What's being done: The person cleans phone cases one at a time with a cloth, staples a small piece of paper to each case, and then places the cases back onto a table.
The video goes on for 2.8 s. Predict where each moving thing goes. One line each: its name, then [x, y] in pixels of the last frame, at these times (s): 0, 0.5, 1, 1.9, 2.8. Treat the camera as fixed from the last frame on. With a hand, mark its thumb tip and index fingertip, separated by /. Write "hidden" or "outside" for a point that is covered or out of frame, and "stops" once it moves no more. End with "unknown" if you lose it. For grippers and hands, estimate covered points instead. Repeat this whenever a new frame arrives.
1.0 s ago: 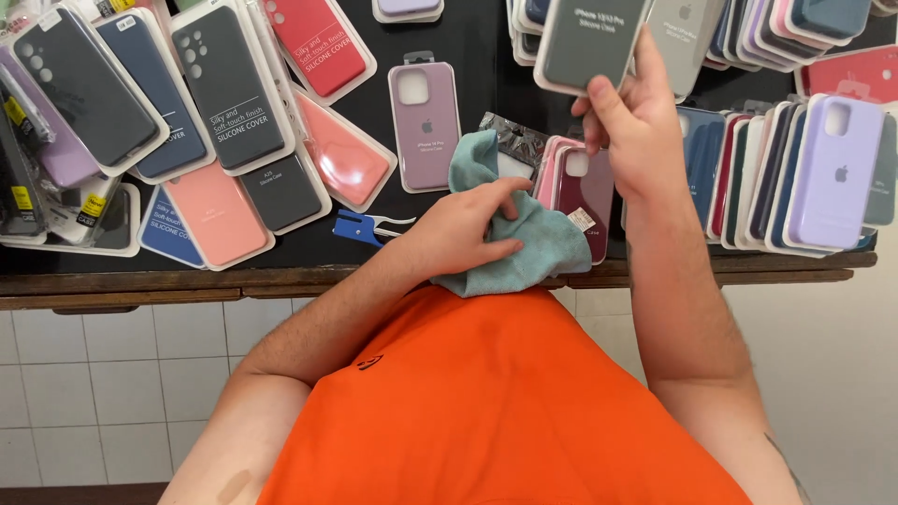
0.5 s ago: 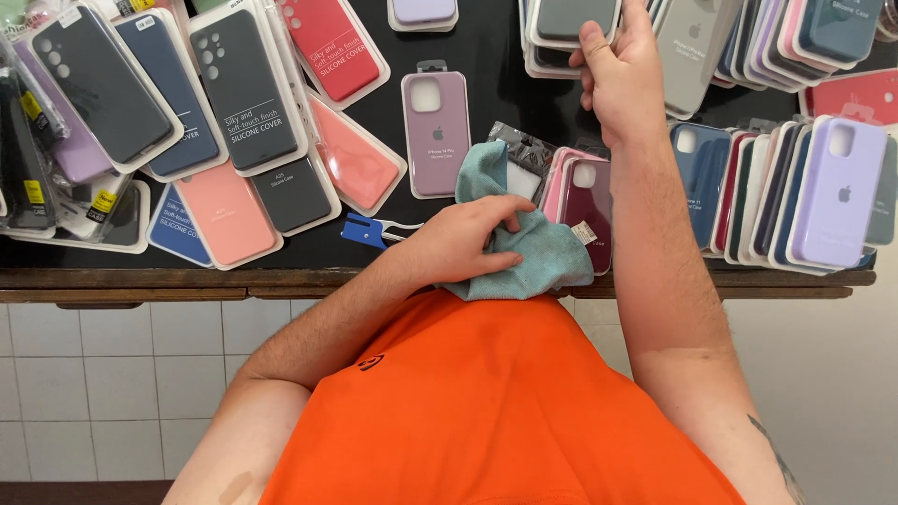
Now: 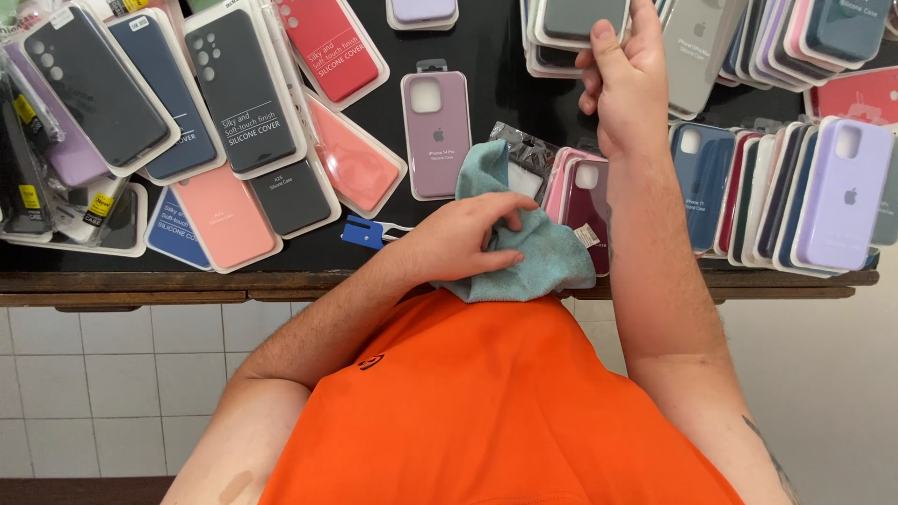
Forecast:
dark green packaged phone case: [581, 11] [438, 150] [430, 157] hidden [512, 167]
teal cleaning cloth: [522, 241] [483, 265] [567, 272] [546, 137] [563, 157]
left hand: [518, 256]/[533, 209] [452, 161]/[475, 127] [364, 131]/[481, 123] [476, 160]/[551, 129] [485, 182]/[547, 128]
right hand: [599, 28]/outside [493, 216]/[494, 152] [586, 271]/[600, 256] [470, 310]/[512, 173] [506, 298]/[582, 112]

